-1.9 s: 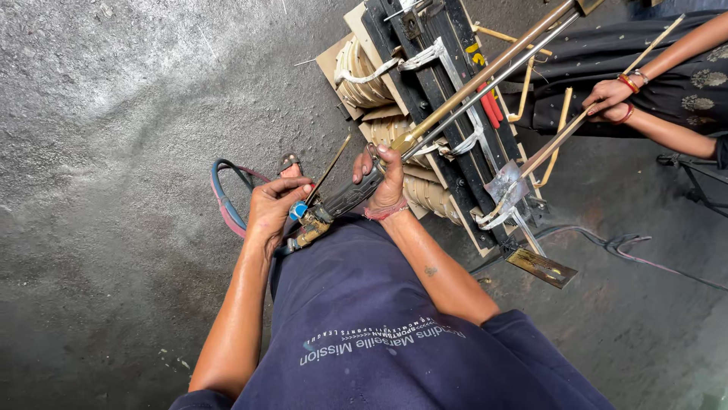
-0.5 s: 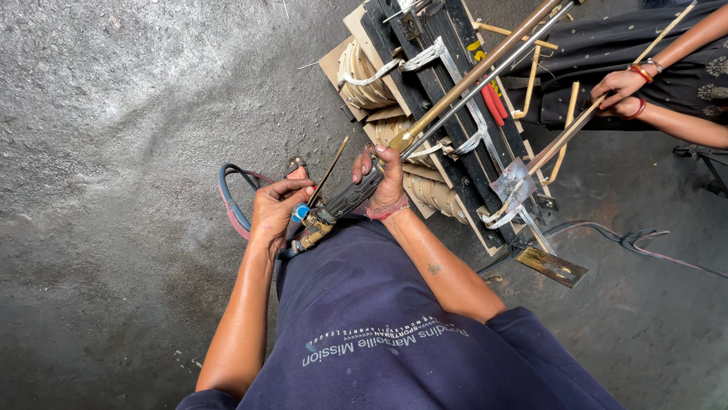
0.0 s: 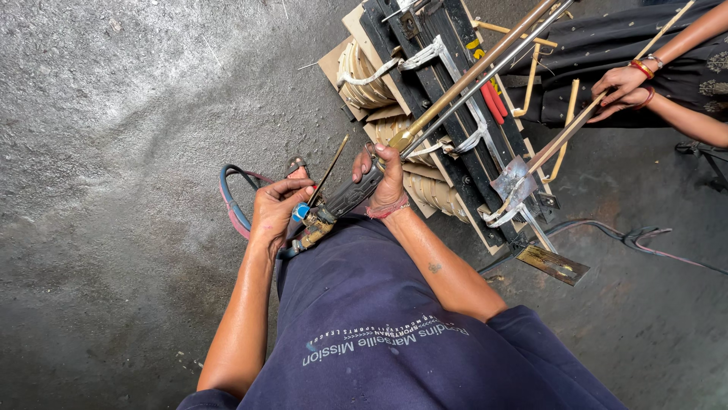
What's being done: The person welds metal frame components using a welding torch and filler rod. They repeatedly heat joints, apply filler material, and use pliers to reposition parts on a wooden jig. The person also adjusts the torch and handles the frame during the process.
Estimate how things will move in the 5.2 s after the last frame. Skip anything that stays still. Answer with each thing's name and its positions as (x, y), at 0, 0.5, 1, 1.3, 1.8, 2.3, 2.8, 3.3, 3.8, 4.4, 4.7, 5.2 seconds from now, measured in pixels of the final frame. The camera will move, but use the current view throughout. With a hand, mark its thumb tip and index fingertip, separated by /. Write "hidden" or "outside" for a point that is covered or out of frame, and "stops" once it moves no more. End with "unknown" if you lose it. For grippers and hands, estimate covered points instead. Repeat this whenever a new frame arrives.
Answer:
brass gas welding torch with hoses: (381, 164) (377, 164) (378, 164) (381, 164) (381, 165) (379, 165) (379, 164) (377, 163) (375, 169) (395, 175) (386, 174) (384, 173)
left hand: (311, 191)/(311, 182) (295, 198)/(299, 191) (308, 208)/(305, 201) (310, 207)/(307, 201) (310, 208)/(307, 202) (310, 209)/(306, 204) (310, 207)/(307, 202) (309, 208)/(305, 203) (296, 191)/(297, 189) (323, 195)/(325, 189) (315, 197)/(316, 191) (314, 196)/(315, 191)
right hand: (382, 145)/(369, 170) (377, 146)/(366, 169) (375, 147)/(365, 169) (379, 148)/(368, 170) (379, 148)/(369, 168) (376, 148)/(366, 166) (376, 147)/(366, 164) (374, 147)/(365, 168) (377, 147)/(366, 169) (395, 157)/(382, 178) (386, 157)/(373, 180) (384, 155)/(371, 178)

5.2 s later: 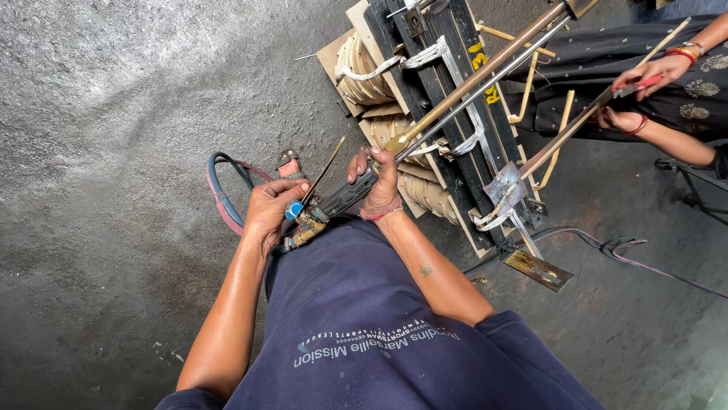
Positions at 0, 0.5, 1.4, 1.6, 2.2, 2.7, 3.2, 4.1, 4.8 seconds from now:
left hand: (305, 187)/(307, 182) (306, 188)/(308, 184) (298, 212)/(293, 202) (299, 210)/(295, 203) (298, 213)/(295, 207) (298, 213)/(295, 208) (298, 213)/(295, 208) (293, 184)/(291, 183) (303, 187)/(307, 184)

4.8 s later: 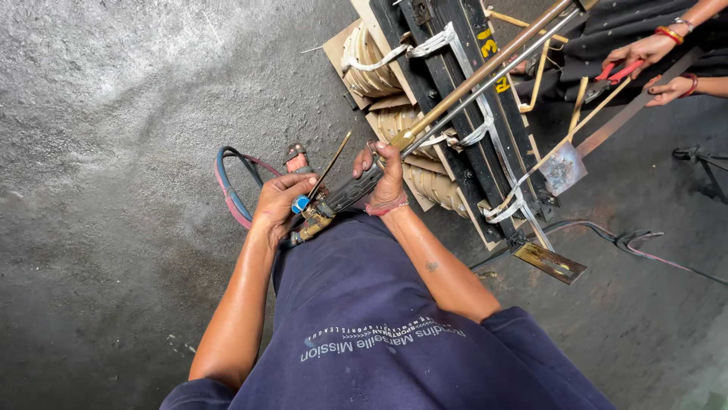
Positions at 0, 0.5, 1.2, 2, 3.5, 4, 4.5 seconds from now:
brass gas welding torch with hoses: (382, 162) (374, 159) (366, 160) (347, 157) (319, 183) (322, 187) (311, 186)
left hand: (314, 180)/(319, 177) (306, 180)/(311, 177) (281, 169)/(288, 168) (338, 195)/(329, 154) (338, 189)/(328, 183) (341, 188)/(328, 183) (335, 187)/(319, 183)
right hand: (383, 143)/(371, 165) (372, 141)/(361, 163) (364, 140)/(352, 163) (336, 139)/(320, 156) unknown

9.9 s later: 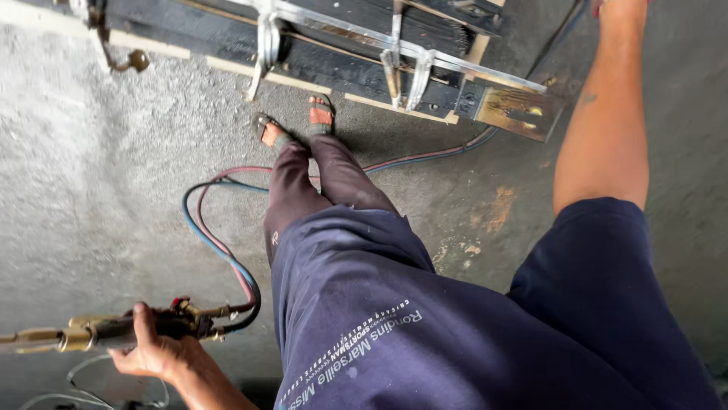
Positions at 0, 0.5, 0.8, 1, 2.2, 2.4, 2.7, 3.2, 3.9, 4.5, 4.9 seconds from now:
brass gas welding torch with hoses: (96, 335) (93, 314) (99, 318) (101, 318) (35, 351) (18, 335) (5, 318) (22, 314) (26, 298) (23, 292) (35, 282)
red-handled pliers: hidden hidden hidden (336, 3) (424, 125) (407, 151) (401, 138) (400, 104) (398, 112) (383, 107) (375, 94)
left hand: (141, 304)/(122, 312) (133, 289)/(113, 301) (142, 290)/(124, 300) (140, 291)/(122, 298) (88, 354)/(70, 327) (69, 317)/(47, 305) (73, 298)/(55, 288) (91, 295)/(77, 288) (92, 279)/(70, 272) (93, 274)/(77, 269) (101, 266)/(79, 261)

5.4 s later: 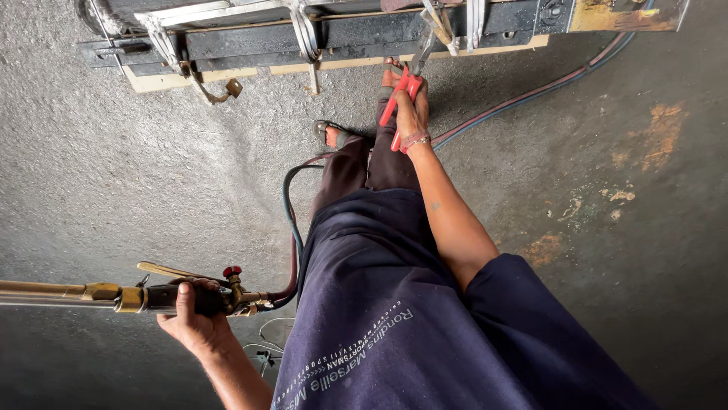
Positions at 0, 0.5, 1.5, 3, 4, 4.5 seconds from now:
brass gas welding torch with hoses: (149, 298) (147, 300) (176, 291) (188, 287) (192, 292) (196, 294)
red-handled pliers: (411, 83) (414, 79) (426, 62) (432, 61) (435, 55) (428, 52)
left hand: (185, 285)/(177, 282) (182, 285)/(172, 283) (203, 279)/(199, 280) (212, 275)/(205, 276) (215, 280)/(210, 282) (217, 281)/(213, 283)
right hand: (401, 92)/(403, 77) (403, 82)/(407, 70) (413, 64)/(415, 63) (407, 54)/(417, 59) (423, 49)/(428, 53) (408, 40)/(420, 43)

